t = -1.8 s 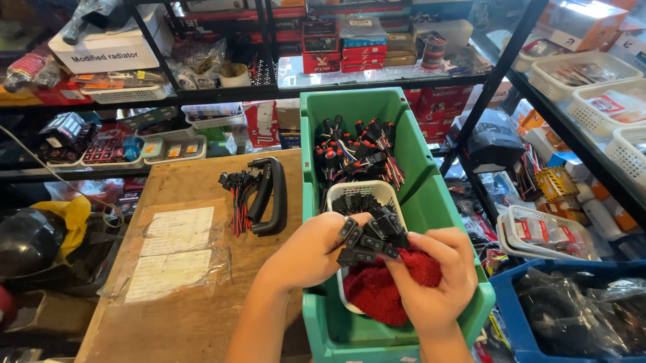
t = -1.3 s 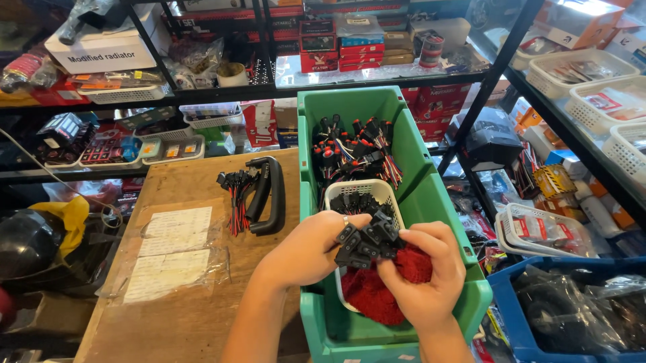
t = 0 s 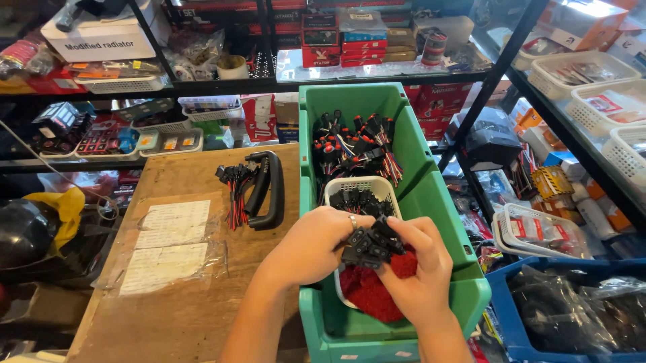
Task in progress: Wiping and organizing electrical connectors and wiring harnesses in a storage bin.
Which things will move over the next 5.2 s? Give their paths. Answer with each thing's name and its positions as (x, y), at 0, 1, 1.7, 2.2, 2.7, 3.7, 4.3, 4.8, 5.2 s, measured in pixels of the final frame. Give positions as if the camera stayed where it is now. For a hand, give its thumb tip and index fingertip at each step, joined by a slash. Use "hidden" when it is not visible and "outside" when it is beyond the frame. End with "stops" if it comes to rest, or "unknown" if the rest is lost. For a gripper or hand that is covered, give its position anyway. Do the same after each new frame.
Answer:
red cleaning cloth: (376, 289) (377, 289) (424, 265) (409, 265) (378, 285) (384, 282) (396, 262) (401, 275) (412, 268)
bundle of black switches with red wires: (371, 245) (372, 242) (380, 248) (370, 247) (373, 241) (369, 248) (370, 229) (372, 248) (380, 245)
left hand: (346, 246)/(361, 246) (347, 241)/(368, 244) (353, 244)/(368, 245) (352, 240)/(367, 243) (357, 242)/(351, 246) (351, 247)/(368, 237) (353, 237)/(347, 238) (353, 253)/(350, 247) (361, 248)/(347, 243)
right hand: (378, 253)/(393, 221) (383, 250)/(399, 227) (519, 260)/(512, 234) (460, 222)/(449, 202) (393, 269)/(401, 205) (412, 231)/(400, 227) (404, 212)/(390, 197) (397, 231)/(381, 208) (398, 203)/(385, 215)

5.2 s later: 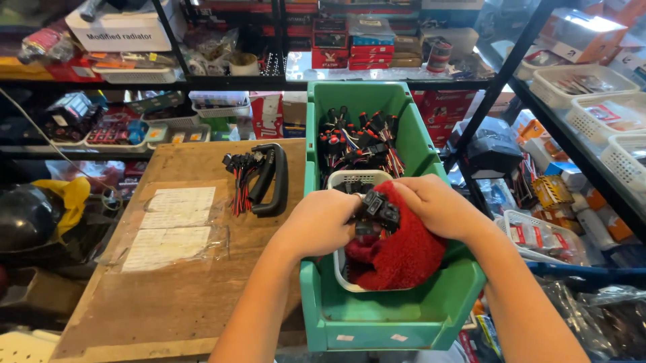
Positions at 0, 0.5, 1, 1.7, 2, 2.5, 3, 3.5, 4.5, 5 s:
red cleaning cloth: (406, 247) (404, 240) (391, 238) (386, 243) (413, 218) (379, 248) (401, 226) (461, 255) (420, 219) (399, 211)
bundle of black switches with red wires: (376, 212) (373, 214) (370, 200) (367, 189) (326, 167) (198, 182) (221, 194) stops
bundle of black switches with red wires: hidden hidden hidden hidden hidden (343, 219) (343, 219) (357, 225) (359, 194) (367, 183)
left hand: (358, 225)/(345, 220) (357, 223)/(350, 221) (355, 211)/(347, 210) (364, 197)/(359, 204) (332, 171)/(355, 189) (206, 203)/(180, 184) (223, 191)/(210, 172) (330, 244)/(358, 205) (353, 162)/(351, 156) (354, 150)/(349, 157)
right hand: (395, 184)/(382, 197) (405, 169)/(395, 184) (383, 202)/(382, 192) (387, 188)/(379, 200) (443, 146)/(427, 157) (373, 199)/(381, 212) (427, 155)/(417, 187) (494, 145)/(463, 196) (439, 156)/(429, 149) (413, 145)/(405, 143)

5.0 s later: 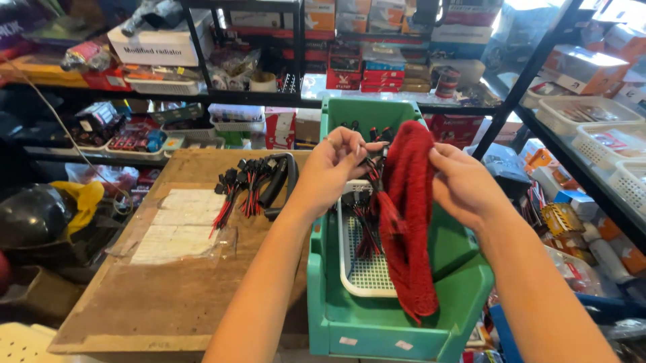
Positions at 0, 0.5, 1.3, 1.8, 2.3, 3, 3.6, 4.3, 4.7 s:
red cleaning cloth: (409, 212) (406, 204) (400, 230) (401, 232) (384, 215) (398, 223) (395, 222) (408, 200) (398, 210)
bundle of black switches with red wires: (378, 176) (371, 163) (405, 170) (386, 174) (355, 176) (365, 171) (375, 171) (379, 167) (372, 164)
left hand: (365, 146)/(360, 152) (348, 130)/(342, 141) (397, 172)/(399, 139) (396, 191)/(393, 182) (368, 178)/(381, 151) (379, 204)/(378, 152) (385, 190)/(376, 141) (382, 188)/(380, 157) (377, 185)/(374, 155)
right hand: (425, 144)/(416, 143) (434, 151)/(422, 148) (398, 156)/(395, 150) (412, 152)/(375, 152) (381, 188)/(367, 145) (387, 182)/(383, 165) (406, 183)/(399, 164) (429, 150)/(427, 141) (410, 165)/(391, 173)

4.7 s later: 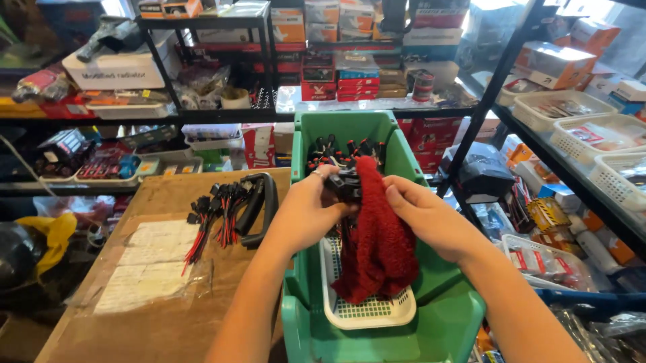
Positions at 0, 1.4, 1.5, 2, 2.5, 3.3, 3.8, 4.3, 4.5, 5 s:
red cleaning cloth: (378, 237) (387, 250) (396, 236) (387, 257) (395, 259) (398, 259) (394, 252) (389, 258) stops
bundle of black switches with red wires: (346, 190) (364, 214) (364, 215) (354, 223) (350, 184) (360, 202) (357, 195) (358, 201) (358, 201) (361, 209)
left hand: (353, 212)/(348, 178) (351, 229)/(367, 175) (349, 228)/(362, 185) (344, 224)/(352, 158) (358, 200)/(347, 164) (355, 217)/(373, 184) (360, 212)/(362, 179) (367, 221)/(360, 190) (367, 224)/(360, 192) (367, 230)/(358, 202)
right hand: (386, 188)/(367, 198) (385, 200)/(372, 195) (412, 174)/(397, 169) (374, 230)/(365, 214) (376, 210)/(369, 198) (381, 212)/(379, 211) (392, 192)/(390, 187) (379, 199)/(383, 194) (375, 201)/(382, 200) (378, 203)/(384, 205)

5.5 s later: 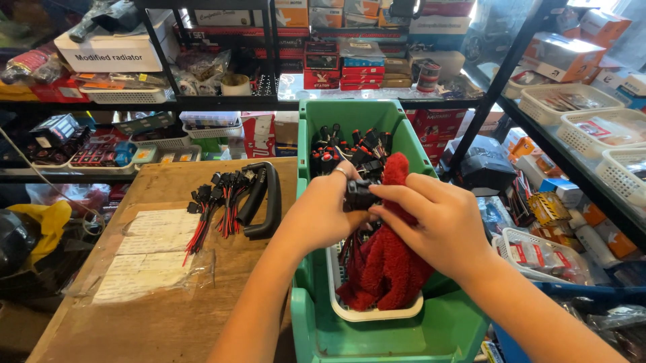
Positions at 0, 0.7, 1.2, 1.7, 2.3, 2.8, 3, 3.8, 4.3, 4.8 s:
red cleaning cloth: (390, 257) (391, 254) (390, 259) (388, 259) (385, 264) (404, 247) (394, 252) (403, 251) (404, 258) (403, 260)
left hand: (367, 217)/(357, 189) (367, 217)/(363, 190) (362, 222)/(363, 196) (361, 216)/(360, 192) (362, 218)/(361, 193) (353, 211)/(362, 195) stops
right hand: (378, 202)/(376, 194) (378, 203)/(383, 192) (380, 208)/(385, 203) (378, 207)/(371, 194) (372, 209)/(371, 222) (418, 181)/(404, 176) (402, 189)/(383, 194) (416, 192)/(403, 191) (397, 194)/(391, 209) (402, 197)/(396, 213)

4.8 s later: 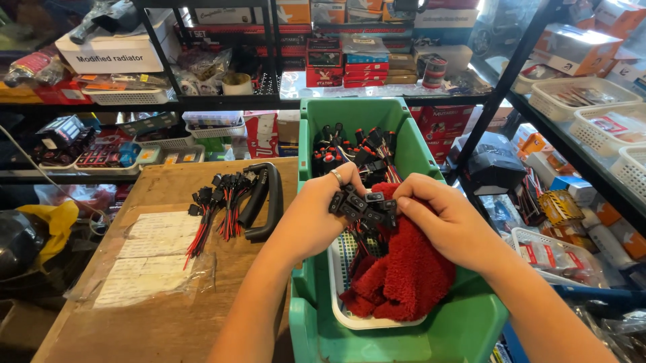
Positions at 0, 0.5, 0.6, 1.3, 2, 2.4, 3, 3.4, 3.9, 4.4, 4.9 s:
red cleaning cloth: (406, 264) (404, 264) (404, 264) (406, 273) (407, 272) (408, 244) (386, 251) (392, 238) (416, 264) (408, 269) (410, 271)
bundle of black switches with red wires: (363, 209) (368, 210) (373, 217) (370, 229) (377, 231) (371, 221) (355, 211) (356, 194) (347, 190) (357, 192) (356, 194)
left hand: (353, 211)/(362, 200) (367, 210)/(370, 186) (368, 216)/(373, 181) (356, 222)/(384, 210) (360, 228)/(382, 211) (360, 215)/(375, 212) (361, 211)/(357, 205) (370, 216)/(380, 194) (357, 202)/(360, 183) (355, 205)/(359, 186) (361, 207)/(361, 188)
right hand: (405, 199)/(398, 215) (406, 188)/(390, 197) (404, 188)/(390, 196) (386, 214)/(389, 228) (388, 222)/(394, 230) (418, 186)/(409, 171) (399, 226)/(370, 191) (402, 205)/(392, 167) (422, 174)/(405, 176) (394, 212)/(386, 190) (392, 207)/(384, 194)

